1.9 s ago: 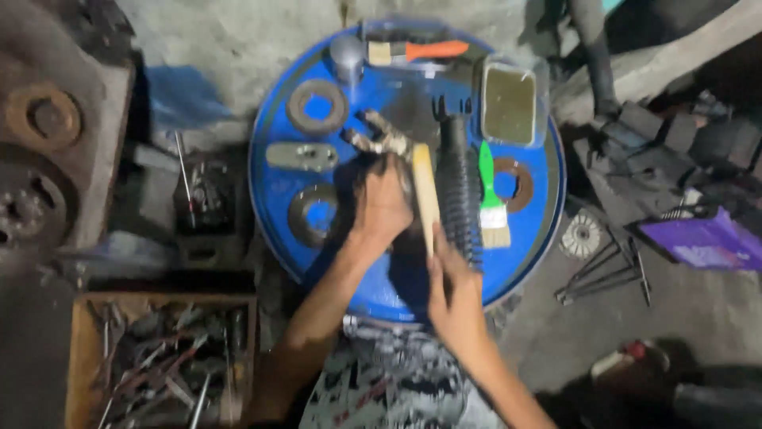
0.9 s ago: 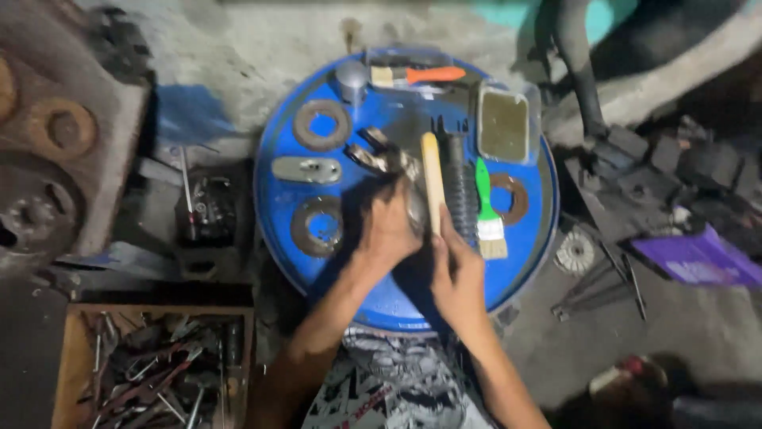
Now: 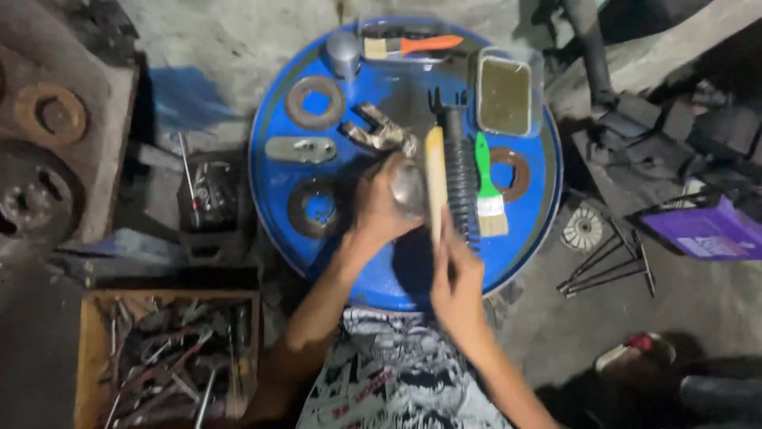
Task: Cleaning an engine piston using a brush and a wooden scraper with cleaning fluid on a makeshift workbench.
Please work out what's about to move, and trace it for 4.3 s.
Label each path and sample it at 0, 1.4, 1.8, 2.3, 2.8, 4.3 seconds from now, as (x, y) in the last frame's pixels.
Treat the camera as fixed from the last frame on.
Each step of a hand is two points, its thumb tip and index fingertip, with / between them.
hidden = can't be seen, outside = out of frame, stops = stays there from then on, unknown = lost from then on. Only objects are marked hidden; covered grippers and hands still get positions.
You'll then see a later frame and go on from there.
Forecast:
silver engine piston: (407, 188) (409, 192) (414, 185) (401, 180) (396, 178) (411, 188)
wooden-handled scrub brush: (437, 186) (435, 189) (444, 187) (425, 194) (419, 166) (443, 133)
left hand: (432, 211)/(414, 168) (428, 211)/(421, 168) (424, 199)/(422, 164) (419, 203)/(411, 158) (413, 207)/(406, 159) (425, 205)/(421, 170)
right hand: (442, 247)/(447, 212) (439, 245)/(447, 204) (449, 234)/(453, 199) (436, 240)/(437, 205) (433, 213)/(427, 182) (450, 177)/(442, 173)

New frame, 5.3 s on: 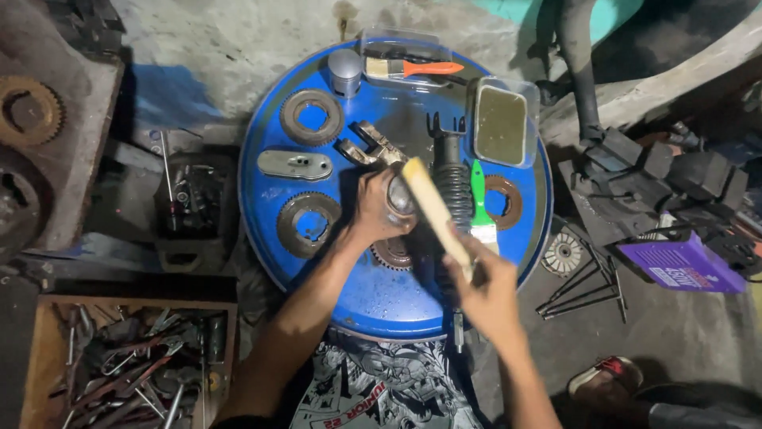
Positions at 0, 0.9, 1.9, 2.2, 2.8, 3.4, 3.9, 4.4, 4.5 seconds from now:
silver engine piston: (400, 198) (396, 206) (387, 212) (394, 207) (403, 195) (391, 200) (384, 188) (400, 199) (406, 198)
wooden-handled scrub brush: (437, 217) (429, 225) (402, 204) (408, 194) (425, 190) (412, 201) (415, 221) (428, 214) (435, 219)
left hand: (422, 216)/(411, 188) (410, 231)/(401, 184) (402, 216)/(391, 192) (408, 221)/(394, 196) (418, 212)/(407, 186) (402, 210)/(397, 184) (403, 203)/(390, 166) (424, 214)/(409, 184) (421, 219)/(408, 188)
right hand: (454, 251)/(458, 231) (431, 265)/(433, 249) (418, 256)/(416, 229) (422, 246)/(423, 219) (425, 245)/(428, 215) (412, 253)/(416, 224) (415, 262)/(421, 231) (429, 251)/(435, 222) (430, 260)/(435, 230)

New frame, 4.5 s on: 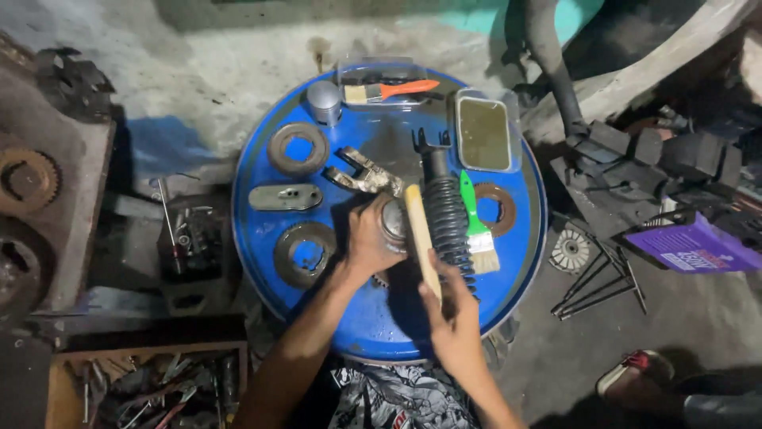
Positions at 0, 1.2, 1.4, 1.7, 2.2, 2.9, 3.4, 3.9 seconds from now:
silver engine piston: (394, 222) (387, 226) (376, 223) (377, 225) (404, 231) (390, 219) (385, 218) (382, 226)
wooden-handled scrub brush: (423, 241) (420, 226) (410, 234) (409, 229) (370, 239) (509, 150) (492, 152) (423, 233)
left hand: (412, 241)/(395, 212) (402, 246)/(394, 220) (399, 245)/(386, 216) (399, 242)/(381, 225) (397, 255)/(380, 219) (408, 244)/(385, 192) (403, 244)/(390, 207) (403, 238)/(384, 223)
right hand: (423, 283)/(425, 251) (424, 273)/(424, 247) (418, 271)/(416, 248) (414, 269)/(411, 246) (384, 289)/(382, 257) (507, 177)/(514, 155) (510, 192)/(503, 175) (437, 273)/(433, 253)

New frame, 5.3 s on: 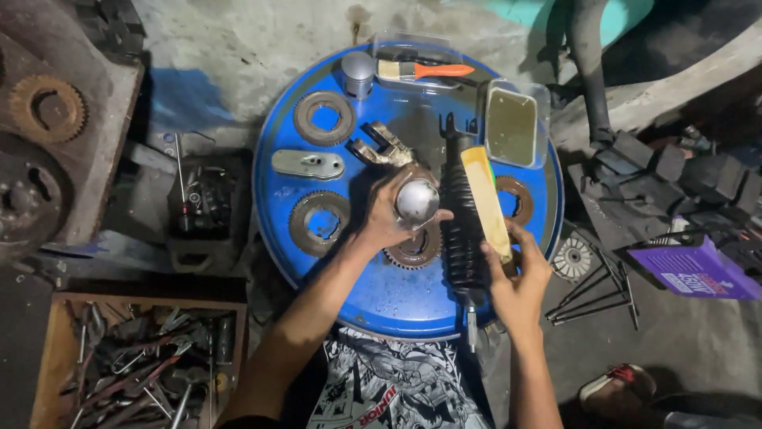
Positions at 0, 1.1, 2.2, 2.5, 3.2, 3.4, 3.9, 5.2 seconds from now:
wooden-handled scrub brush: (487, 205) (487, 212) (498, 211) (493, 204) (429, 145) stops
left hand: (448, 213)/(434, 184) (442, 208)/(427, 172) (422, 193)/(422, 184) (438, 202)/(420, 176) (433, 213)/(417, 183) (436, 212)/(421, 181) (439, 195)/(428, 177) (441, 194)/(433, 174)
right hand: (486, 243)/(502, 221) (478, 251)/(495, 230) (486, 249)/(508, 224) (480, 244)/(504, 214) (439, 133)/(444, 120) (474, 85)/(473, 53) (433, 68)/(429, 52) (421, 55)/(431, 42)

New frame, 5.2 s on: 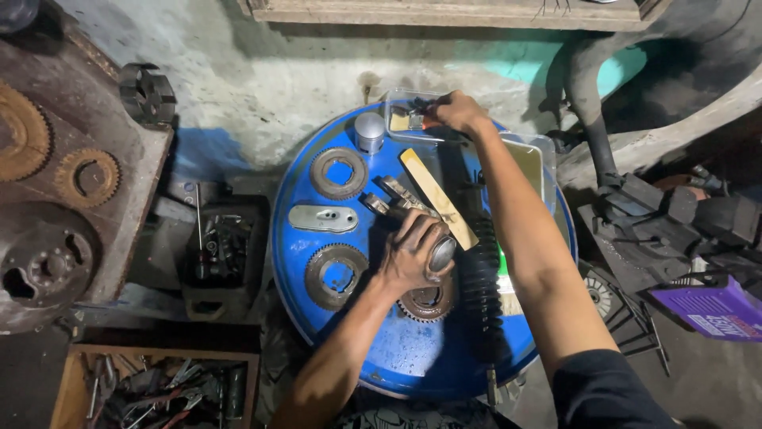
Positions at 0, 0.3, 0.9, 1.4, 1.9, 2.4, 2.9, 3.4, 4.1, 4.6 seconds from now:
silver engine piston: (441, 253) (441, 252) (447, 257) (446, 258) (436, 248) (433, 263) (429, 262) (430, 266) (430, 269) (427, 262)
small black wire brush: hidden (431, 86) (447, 119) (547, 187) (526, 216) (478, 279) (475, 273) (482, 270) (479, 280) (473, 275)
left hand: (453, 253)/(444, 234) (453, 253)/(442, 228) (455, 258)/(450, 238) (455, 261)/(447, 238) (450, 266)/(435, 233) (452, 278)/(446, 251) (454, 281)/(443, 251) (451, 286)/(441, 253) stops
right hand: (428, 117)/(436, 103) (443, 90)/(437, 89) (463, 132)/(481, 142) (539, 207)/(545, 188) (527, 222)/(525, 218) (463, 275)/(459, 272) stops

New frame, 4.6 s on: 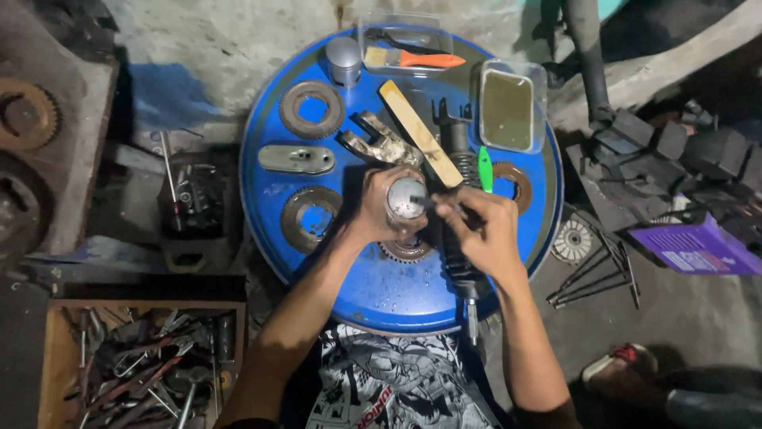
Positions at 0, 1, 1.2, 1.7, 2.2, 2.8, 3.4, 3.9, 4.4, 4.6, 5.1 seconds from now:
small black wire brush: (452, 209) (465, 181) (463, 186) (470, 184) (465, 180) (460, 188) (457, 205) (457, 213) (447, 225) (457, 217) (446, 219)
left hand: (432, 226)/(422, 190) (429, 240)/(422, 194) (432, 240)/(422, 193) (431, 238)/(425, 194) (428, 243)/(424, 196) (426, 243)/(423, 192) (429, 238)/(424, 196) (428, 239)/(424, 194) (428, 230)/(419, 193) (426, 234)/(419, 192) (429, 223)/(421, 189)
right hand: (441, 207)/(442, 211) (439, 194)/(432, 203) (442, 195)/(432, 205) (444, 193)/(434, 202) (449, 192)/(439, 200) (446, 190)/(435, 200) (447, 200)/(436, 204) (443, 213)/(441, 214) (436, 214)/(436, 219) (440, 207)/(440, 211) (437, 207)/(437, 212)

